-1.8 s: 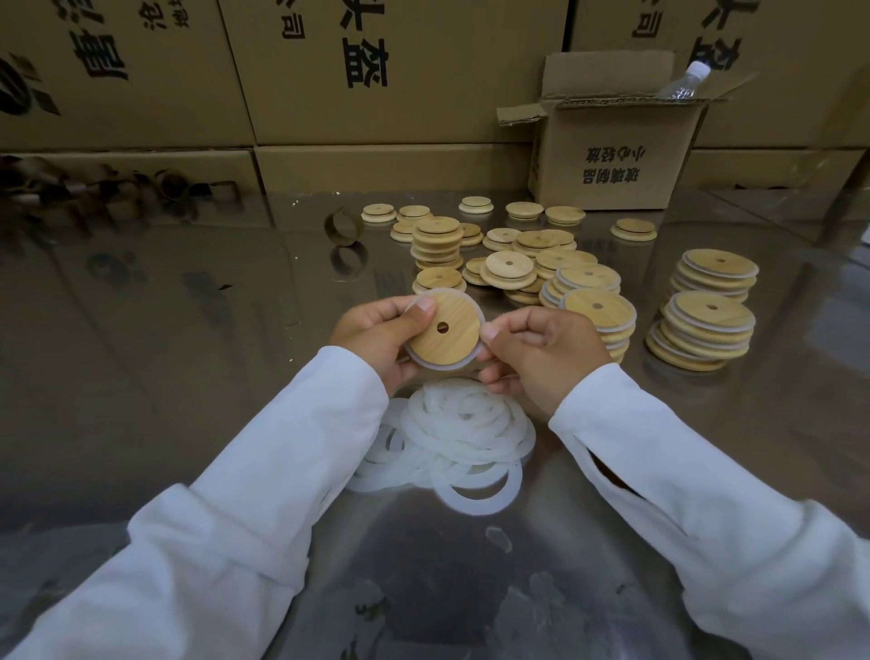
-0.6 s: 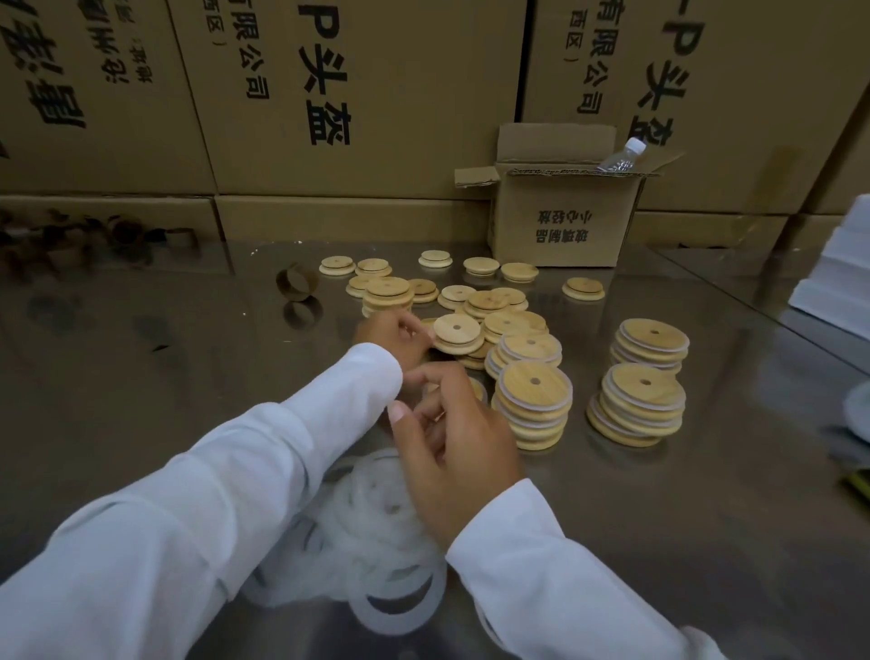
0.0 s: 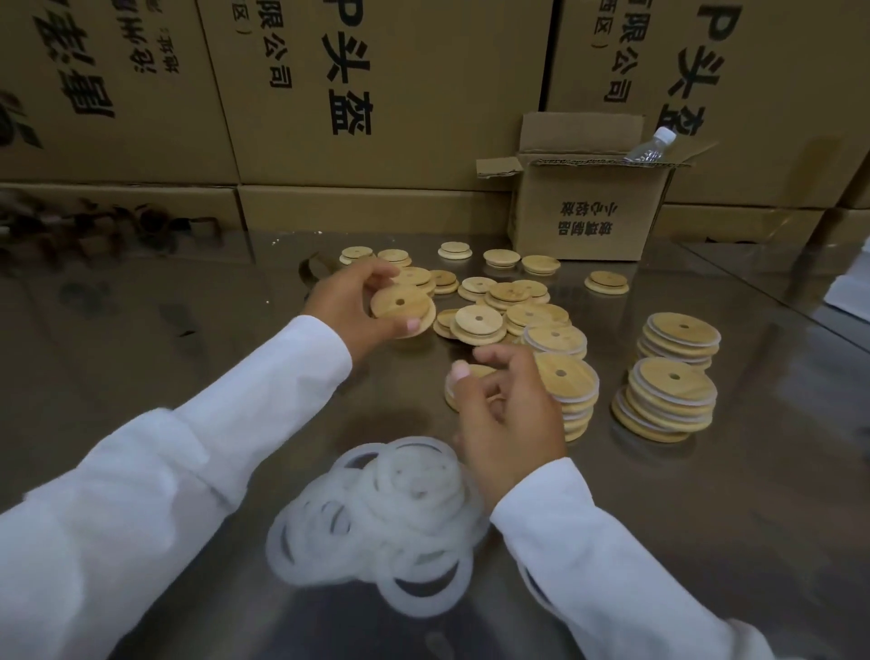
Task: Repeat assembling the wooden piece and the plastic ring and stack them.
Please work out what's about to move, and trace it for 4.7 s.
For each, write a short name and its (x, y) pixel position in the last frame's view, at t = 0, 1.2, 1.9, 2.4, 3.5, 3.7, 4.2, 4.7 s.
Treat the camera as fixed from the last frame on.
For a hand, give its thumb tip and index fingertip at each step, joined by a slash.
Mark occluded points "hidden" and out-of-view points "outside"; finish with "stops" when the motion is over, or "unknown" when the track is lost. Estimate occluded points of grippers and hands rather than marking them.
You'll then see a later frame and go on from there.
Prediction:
round wooden lid with hole: (401, 308) (369, 386) (402, 408) (415, 415) (400, 380) (413, 390) (401, 404) (399, 403)
translucent white plastic ring: hidden (402, 475) (426, 419) (418, 410) (401, 374) (411, 385) (402, 401) (399, 401)
left hand: (418, 324)/(402, 274) (364, 366)/(373, 374) (389, 359)/(412, 369) (407, 384)/(427, 374) (381, 360)/(404, 357) (405, 387)/(413, 370) (400, 384)/(402, 378) (397, 380)/(390, 380)
right hand: (450, 359)/(465, 357) (414, 451)/(412, 456) (444, 382)/(439, 386) (441, 376)/(439, 380) (434, 374)/(435, 381) (446, 373)/(444, 383) (439, 378)/(435, 387) (428, 388)/(433, 393)

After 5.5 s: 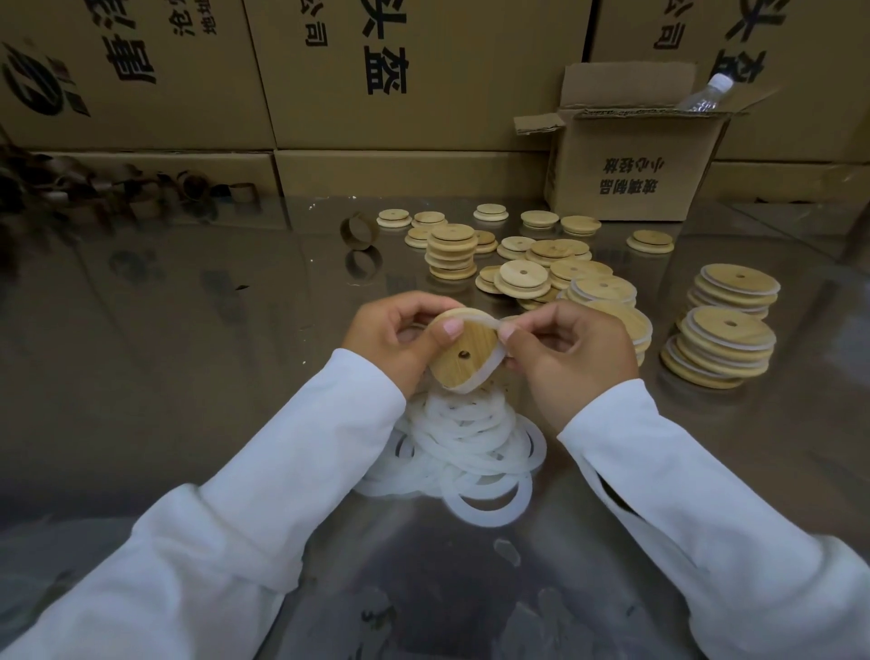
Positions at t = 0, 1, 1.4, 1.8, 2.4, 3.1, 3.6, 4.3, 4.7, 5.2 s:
round wooden lid with hole: (464, 352) (456, 355) (452, 354) (454, 348) (464, 352) (457, 344) (460, 358) (451, 341) stops
translucent white plastic ring: (466, 351) (458, 353) (455, 352) (456, 346) (464, 350) (456, 343) (459, 357) (452, 341) stops
left hand: (459, 321)/(470, 309) (460, 327)/(468, 322) (454, 326)/(467, 320) (457, 323)/(465, 316) (465, 331)/(463, 328) (451, 324)/(454, 322) (463, 340)/(470, 325) (452, 325)/(460, 314) (451, 322)/(460, 310) (441, 319)/(458, 309)
right hand: (500, 324)/(500, 331) (487, 333)/(492, 343) (485, 339)/(487, 346) (483, 330)/(491, 337) (500, 326)/(502, 338) (486, 331)/(493, 339) (495, 331)/(497, 340) (482, 329)/(486, 339) (490, 334)/(493, 350) (488, 340)/(488, 337)

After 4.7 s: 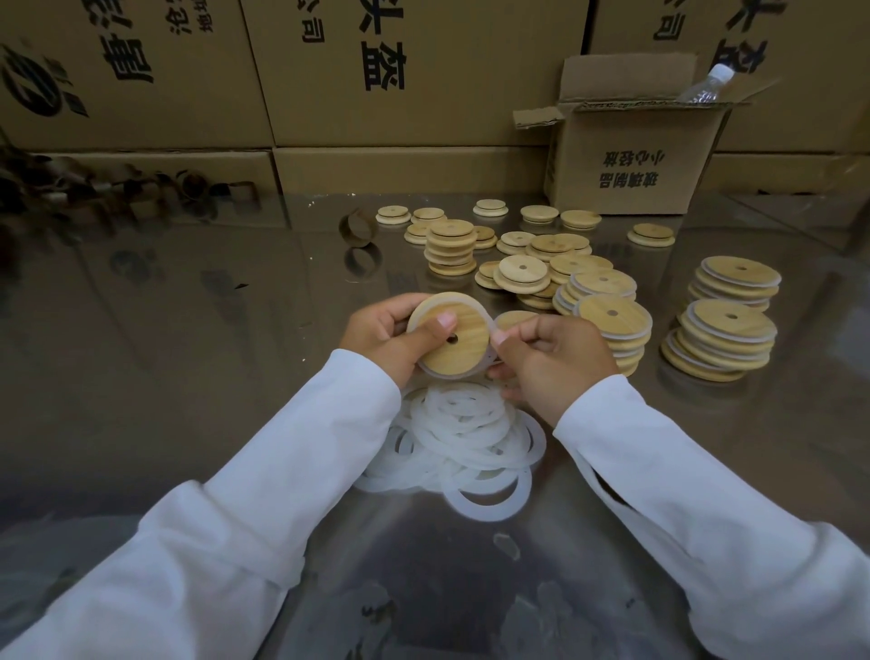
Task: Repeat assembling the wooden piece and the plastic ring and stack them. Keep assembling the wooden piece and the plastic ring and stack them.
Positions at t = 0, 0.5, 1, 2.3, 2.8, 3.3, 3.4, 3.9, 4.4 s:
round wooden lid with hole: (451, 337) (446, 334) (448, 327) (504, 289) (523, 311) stops
translucent white plastic ring: (453, 337) (448, 334) (449, 327) (501, 294) (531, 322) stops
pale wooden lid with hole: (522, 269) (522, 269) (522, 269) (522, 269) (525, 265) (524, 267) (509, 261) (406, 308) (408, 316)
left hand: (449, 317)/(458, 305) (439, 315)/(456, 304) (443, 311)/(456, 299) (509, 277)/(496, 267) (530, 255)/(504, 245) (529, 270)/(511, 255) (517, 262)/(504, 246) (399, 300)/(411, 293) (405, 308)/(413, 292)
right hand: (488, 329)/(492, 345) (486, 335)/(486, 332) (487, 327)/(487, 320) (469, 325)/(478, 291) (488, 310)/(492, 272) (506, 304)/(518, 270) (517, 295)/(532, 268) (488, 354)/(482, 348) (482, 376)/(486, 389)

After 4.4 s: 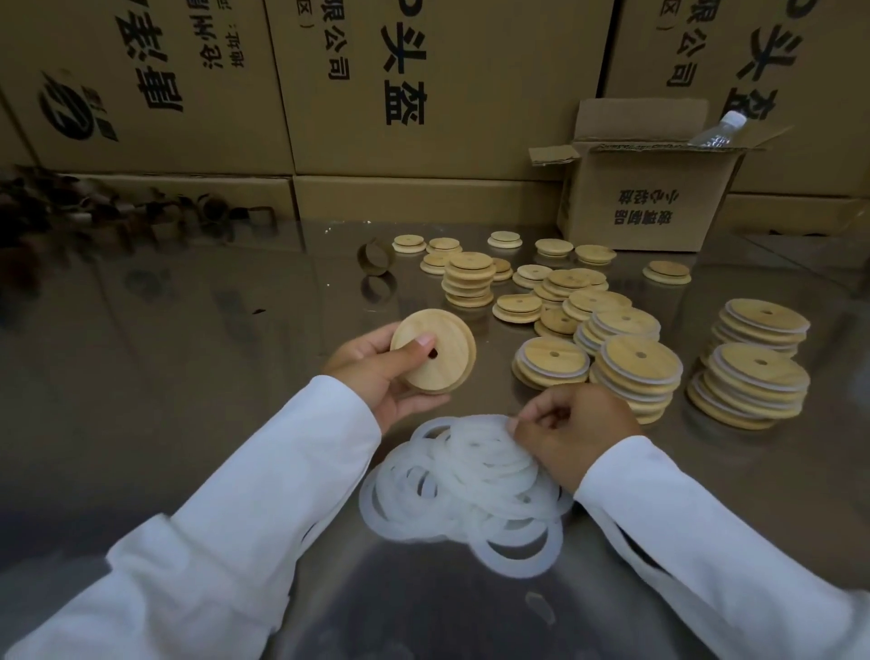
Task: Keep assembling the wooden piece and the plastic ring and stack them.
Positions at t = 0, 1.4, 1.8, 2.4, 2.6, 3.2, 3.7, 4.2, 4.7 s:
pale wooden lid with hole: (432, 351) (490, 386) (493, 386) (490, 379) (479, 361) (472, 379) (473, 371) (486, 406) (485, 386)
translucent white plastic ring: (489, 446) (499, 381) (497, 379) (493, 374) (481, 355) (475, 371) (474, 363) (488, 402) (485, 383)
left hand: (431, 344)/(438, 328) (484, 357)/(505, 344) (479, 359)/(504, 346) (472, 349)/(490, 340) (457, 337)/(478, 343) (474, 361)/(483, 342) (464, 347)/(473, 340) (483, 380)/(490, 364) (471, 362)/(478, 352)
right hand: (506, 415)/(511, 430) (519, 350)/(522, 344) (523, 349)/(522, 349) (521, 345)/(520, 348) (509, 352)/(523, 343) (512, 361)/(512, 369) (498, 361)/(513, 362) (506, 367)/(513, 375) (508, 360)/(518, 362)

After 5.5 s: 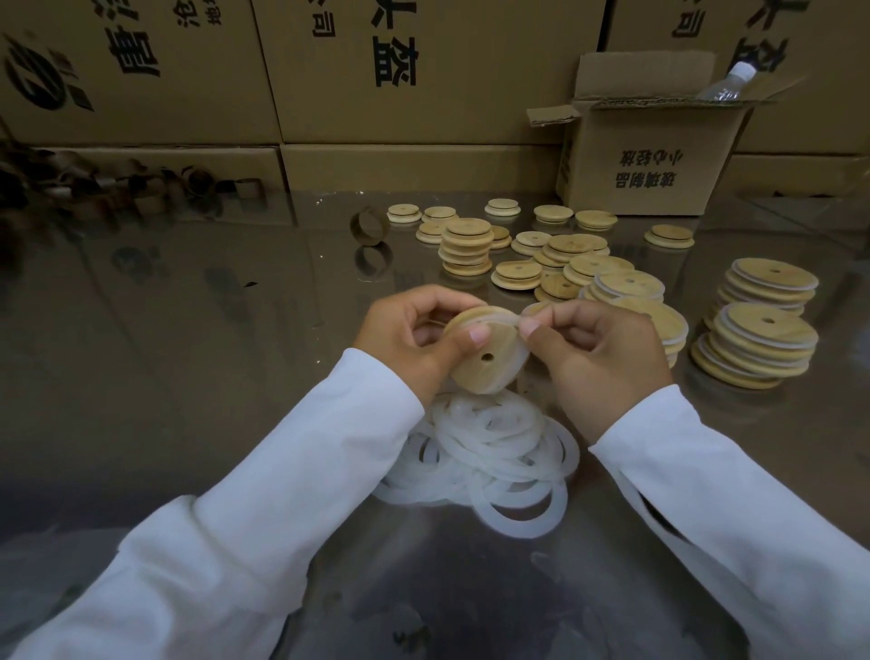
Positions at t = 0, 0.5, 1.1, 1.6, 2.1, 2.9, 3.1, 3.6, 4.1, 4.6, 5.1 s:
pale wooden lid with hole: (485, 354) (489, 350) (476, 336) (485, 343) (476, 343) (471, 339) (481, 358) (473, 355) (463, 341) stops
translucent white plastic ring: (488, 351) (489, 349) (480, 335) (485, 343) (479, 343) (471, 339) (481, 359) (476, 354) (464, 341) stops
left hand: (487, 329)/(495, 309) (478, 323)/(481, 315) (467, 310)/(471, 293) (466, 318)/(472, 314) (470, 322)/(479, 313) (462, 317)/(465, 313) (476, 329)/(479, 323) (474, 327)/(478, 311) (452, 312)/(460, 306) stops
right hand: (518, 318)/(516, 327) (510, 320)/(517, 327) (508, 317)/(512, 328) (517, 317)/(520, 329) (515, 323)/(516, 331) (500, 329)/(506, 328) (509, 326)/(514, 336) (508, 332)/(514, 342) (495, 333)/(504, 340) (510, 325)/(511, 346) (507, 323)/(508, 341)

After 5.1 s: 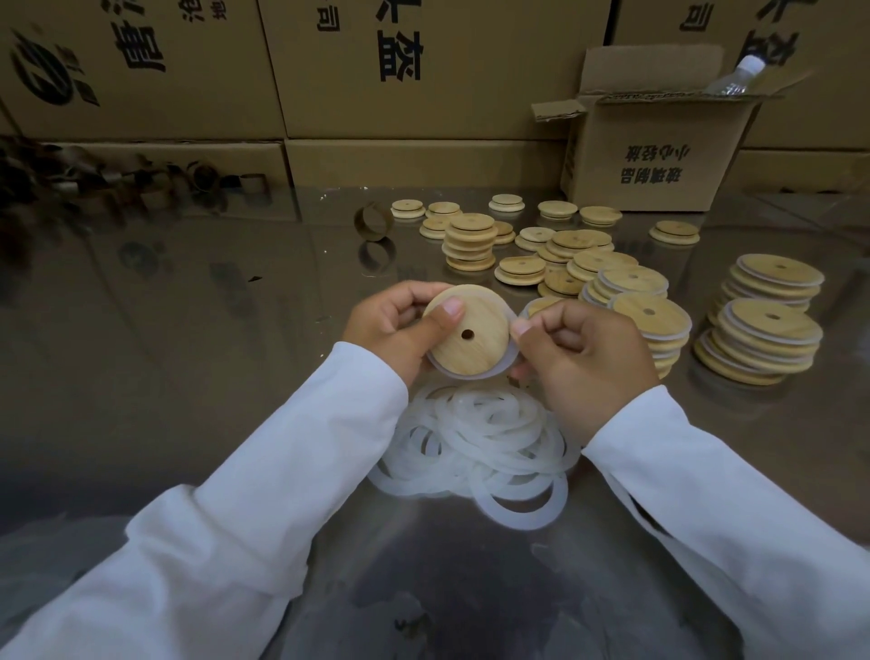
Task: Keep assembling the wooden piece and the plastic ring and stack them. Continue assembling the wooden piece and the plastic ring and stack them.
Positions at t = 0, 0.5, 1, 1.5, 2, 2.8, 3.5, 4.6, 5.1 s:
pale wooden lid with hole: (468, 332) (465, 337) (462, 336) (461, 331) (466, 330) (473, 319) (566, 282) (572, 296) (572, 296)
translucent white plastic ring: (470, 335) (469, 340) (466, 340) (465, 335) (470, 333) (475, 321) (567, 284) (573, 298) (573, 298)
round wooden lid with hole: (470, 222) (470, 222) (470, 222) (470, 222) (470, 222) (470, 222) (470, 222) (472, 219) (509, 303)
left hand: (454, 302)/(463, 294) (454, 308)/(468, 306) (456, 306)/(467, 300) (456, 302)/(465, 294) (462, 304)/(466, 289) (457, 293)/(464, 282) (550, 265)/(547, 265) (484, 226)/(464, 178) (527, 350)/(532, 234)
right hand: (509, 318)/(510, 336) (504, 317)/(505, 344) (503, 317)/(501, 338) (505, 314)/(503, 332) (511, 312)/(510, 330) (522, 287)/(524, 302) (471, 363)/(490, 378) (476, 358)/(490, 337) (525, 295)/(515, 331)

